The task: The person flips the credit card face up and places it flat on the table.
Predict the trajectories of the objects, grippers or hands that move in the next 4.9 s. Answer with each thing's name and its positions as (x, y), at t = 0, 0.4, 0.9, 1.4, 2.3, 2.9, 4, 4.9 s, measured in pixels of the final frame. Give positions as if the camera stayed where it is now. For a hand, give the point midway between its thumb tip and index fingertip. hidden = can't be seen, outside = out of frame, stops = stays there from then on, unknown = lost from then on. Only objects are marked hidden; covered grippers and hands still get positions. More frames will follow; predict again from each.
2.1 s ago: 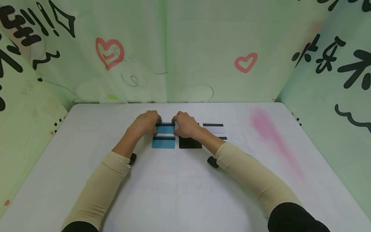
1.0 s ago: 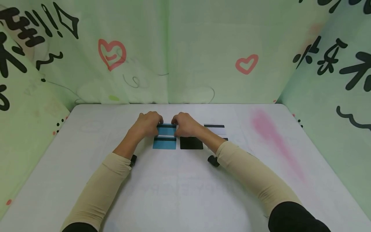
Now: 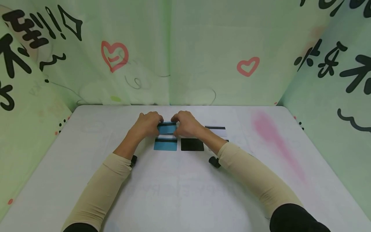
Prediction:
blue credit card: (167, 128) (168, 126) (170, 125) (172, 123) (175, 120) (173, 122) (169, 121) (167, 122)
left hand: (165, 127) (167, 125) (168, 123) stops
right hand: (178, 127) (180, 124) (181, 121) (181, 118) (179, 117) (176, 118) (174, 123) (173, 124)

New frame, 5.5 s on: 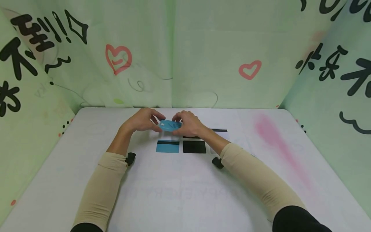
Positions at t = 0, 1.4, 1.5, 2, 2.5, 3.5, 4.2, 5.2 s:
left hand: (169, 125) (168, 129) (168, 129) (168, 129) (171, 128) (176, 130) (173, 136) (169, 145)
right hand: (178, 126) (180, 130) (180, 130) (180, 130) (179, 130) (172, 150) (180, 145) (181, 146)

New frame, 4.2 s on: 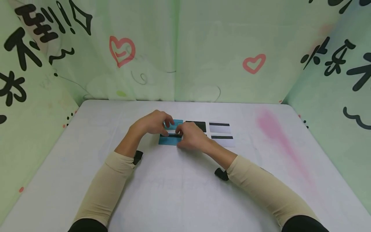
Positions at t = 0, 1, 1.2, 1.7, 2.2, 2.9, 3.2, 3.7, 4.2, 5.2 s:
left hand: (176, 130) (172, 138) (172, 138) (171, 139) (171, 139) (172, 139) (172, 140) (172, 140) (172, 140) (169, 140)

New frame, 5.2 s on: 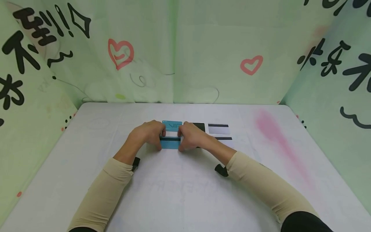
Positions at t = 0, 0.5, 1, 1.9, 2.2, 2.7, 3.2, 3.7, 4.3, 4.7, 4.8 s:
blue credit card: (170, 142) (170, 143) (170, 142) (173, 138) (175, 137) (176, 134) (180, 130) (178, 130) (176, 132) (173, 134) (172, 134)
left hand: (168, 142) (168, 142) (168, 141) (171, 137) (171, 136) (170, 135) stops
right hand: (184, 142) (184, 142) (183, 142) (186, 137) (187, 136) (187, 132) (184, 128) (181, 129) (181, 135) stops

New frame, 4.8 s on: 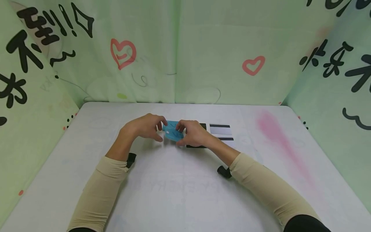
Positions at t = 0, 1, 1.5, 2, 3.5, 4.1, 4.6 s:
blue credit card: (174, 134) (172, 136) (172, 140) stops
left hand: (170, 133) (170, 137) (170, 140) (170, 140) (192, 125) (197, 127) (196, 127)
right hand: (182, 137) (183, 138) (183, 142) (184, 143) (208, 124) (209, 125) (209, 127)

